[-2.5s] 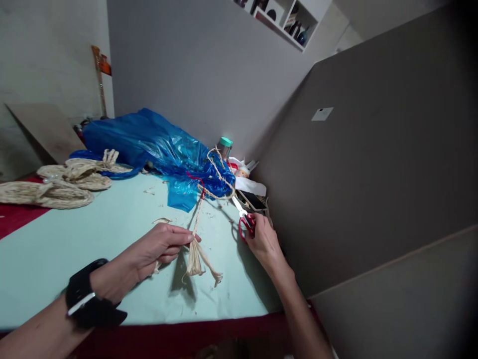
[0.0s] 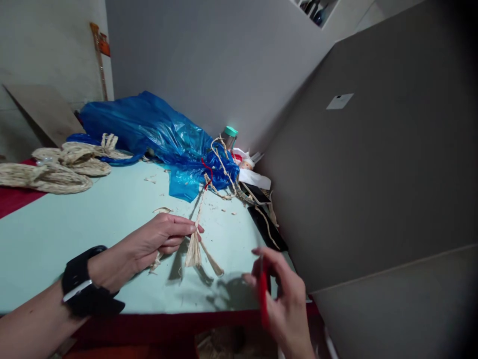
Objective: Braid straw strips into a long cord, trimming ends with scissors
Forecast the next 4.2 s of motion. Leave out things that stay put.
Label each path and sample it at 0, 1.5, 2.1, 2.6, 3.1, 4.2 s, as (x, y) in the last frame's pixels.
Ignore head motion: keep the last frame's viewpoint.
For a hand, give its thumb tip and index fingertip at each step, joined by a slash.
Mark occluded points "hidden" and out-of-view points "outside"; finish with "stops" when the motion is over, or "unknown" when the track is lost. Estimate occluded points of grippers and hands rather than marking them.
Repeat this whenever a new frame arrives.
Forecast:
red-handled scissors: (263, 281) (229, 292) (224, 276) (229, 275) (253, 235) (261, 229)
braided straw cord with loose ends: (196, 224) (194, 214) (195, 216) (195, 217) (188, 214) (188, 219)
left hand: (200, 229)/(200, 234) (197, 220)/(192, 221) (198, 225)/(196, 224) (199, 225)/(195, 228) (190, 222)/(185, 221) (196, 227)/(188, 232)
right hand: (245, 272)/(247, 255) (205, 305)/(227, 269) (210, 278)/(225, 261) (221, 274)/(224, 272) (258, 243)/(255, 237) (206, 282)/(193, 253)

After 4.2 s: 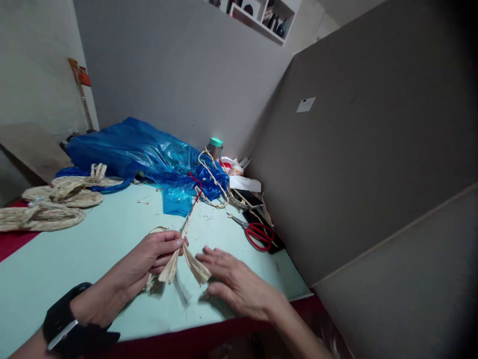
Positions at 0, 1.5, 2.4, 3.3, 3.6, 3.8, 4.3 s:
braided straw cord with loose ends: (183, 234) (191, 238) (197, 245) (200, 242) (201, 241) (202, 240) (198, 243)
left hand: (191, 241)/(185, 247) (198, 248)/(197, 254) (173, 278)/(157, 305) (205, 251)/(208, 241) (201, 252)/(202, 236) (203, 250)/(201, 241) (203, 247)/(199, 244)
right hand: (206, 293)/(192, 268) (210, 242)/(202, 244) (193, 244)/(200, 260) (194, 250)/(203, 252) (198, 252)/(200, 245) (199, 254)/(202, 245) (196, 260)/(202, 255)

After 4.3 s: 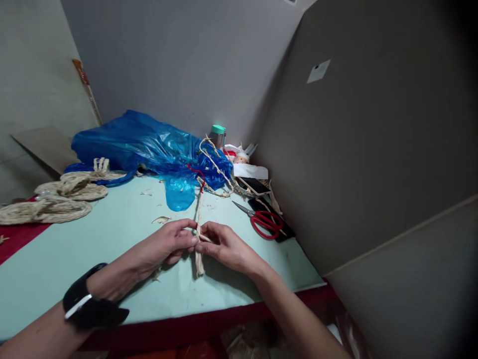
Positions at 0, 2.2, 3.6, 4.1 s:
red-handled scissors: (260, 220) (260, 220) (224, 271) (218, 271)
right hand: (196, 248)/(203, 244) (218, 267)/(213, 258) (229, 281)/(222, 251) (223, 284)/(216, 253)

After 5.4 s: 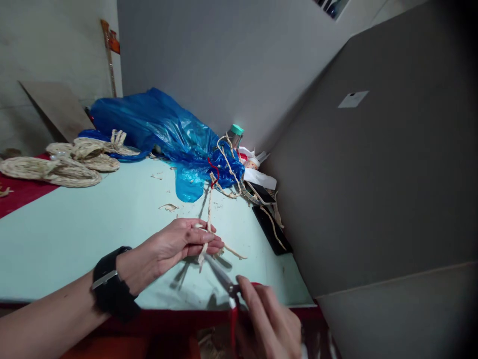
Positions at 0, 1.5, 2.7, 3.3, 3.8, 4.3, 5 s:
red-handled scissors: (234, 294) (262, 238) stops
braided straw cord with loose ends: (209, 225) (198, 226) (204, 233) (220, 225) (218, 226) (210, 229) (204, 232)
left hand: (220, 238)/(215, 232) (206, 234)/(199, 233) (197, 260)/(190, 274) (185, 254)/(191, 226) (188, 237)/(188, 243) (213, 242)/(212, 239) (206, 236)/(198, 246)
right hand: (249, 297)/(245, 275) (195, 239)/(200, 244) (201, 232)/(208, 245) (219, 228)/(226, 239) (217, 229)/(226, 241) (209, 235)/(214, 250) (210, 240)/(206, 257)

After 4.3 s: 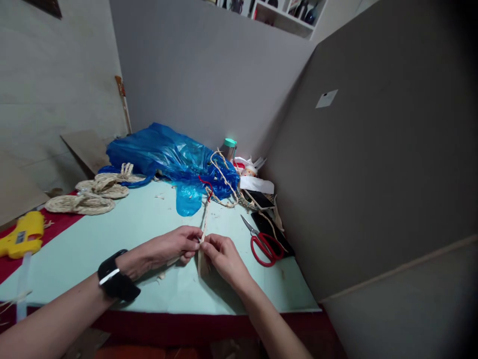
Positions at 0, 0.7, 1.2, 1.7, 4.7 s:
left hand: (204, 249)/(204, 247) (200, 244)/(194, 255) unknown

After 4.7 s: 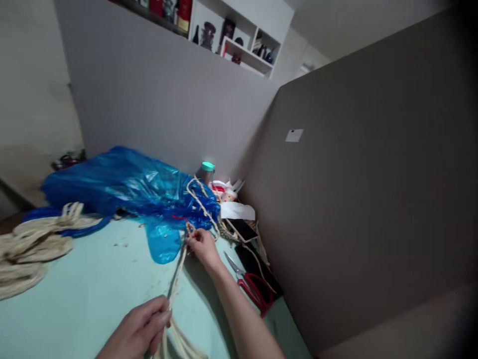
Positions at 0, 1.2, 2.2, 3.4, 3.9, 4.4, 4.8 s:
braided straw cord with loose ends: (173, 297) (166, 296) (178, 277) (179, 275) (175, 263) (180, 250) (173, 262)
left hand: (178, 305)/(161, 330) (168, 301)/(159, 323) (197, 234)/(192, 229) (196, 232)/(191, 233) unknown
right hand: (184, 239)/(187, 239) (190, 234)/(196, 232) (195, 230)/(196, 228) (196, 231)/(198, 232) (193, 234)/(197, 231) (193, 233)/(195, 231) (195, 232)/(190, 235)

